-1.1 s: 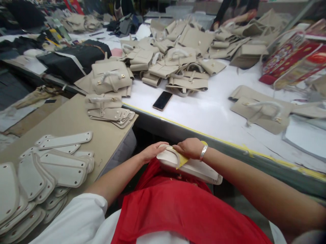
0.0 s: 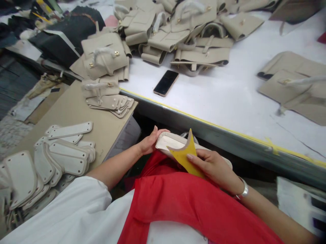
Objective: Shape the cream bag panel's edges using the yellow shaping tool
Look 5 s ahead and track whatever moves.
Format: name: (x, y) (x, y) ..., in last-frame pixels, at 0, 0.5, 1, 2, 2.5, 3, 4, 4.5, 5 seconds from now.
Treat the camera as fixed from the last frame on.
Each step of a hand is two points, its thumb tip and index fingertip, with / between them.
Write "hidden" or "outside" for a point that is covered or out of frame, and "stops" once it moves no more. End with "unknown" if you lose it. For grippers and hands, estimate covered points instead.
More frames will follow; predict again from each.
cream handbag with base panel: (194, 150) (190, 158) (189, 157) (193, 157) (192, 158) (188, 156) (180, 153) (181, 149) (183, 156)
yellow forked shaping tool: (188, 160) (155, 171) (149, 160) (152, 160) (162, 174) (194, 149) (145, 116) (138, 121) (176, 121)
left hand: (156, 125)/(170, 132) (147, 125)/(166, 133) (151, 127)/(166, 132) (173, 134)/(171, 129) (164, 128)/(169, 131) (159, 142)/(164, 133) (154, 139)/(160, 133) (154, 137)/(159, 135) (154, 140)/(159, 133)
right hand: (187, 157)/(185, 162) (158, 161)/(159, 168) (152, 156)/(149, 161) (154, 156)/(152, 161) (168, 161)/(165, 173) (203, 144)/(198, 138) (148, 119)/(150, 121) (144, 124)/(145, 125) unknown

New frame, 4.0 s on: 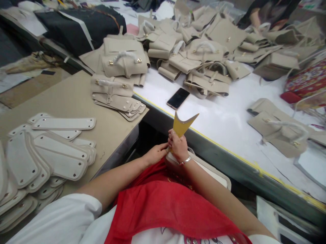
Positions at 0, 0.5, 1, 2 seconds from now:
cream handbag with base panel: (198, 168) (198, 165) (199, 171) (202, 175)
yellow forked shaping tool: (180, 130) (170, 133) (203, 139) (262, 150)
left hand: (172, 150)/(175, 145) (171, 148)/(174, 147) (171, 152)/(172, 144) (186, 157)/(182, 148)
right hand: (172, 130)/(171, 132) (166, 135)/(165, 136) unknown

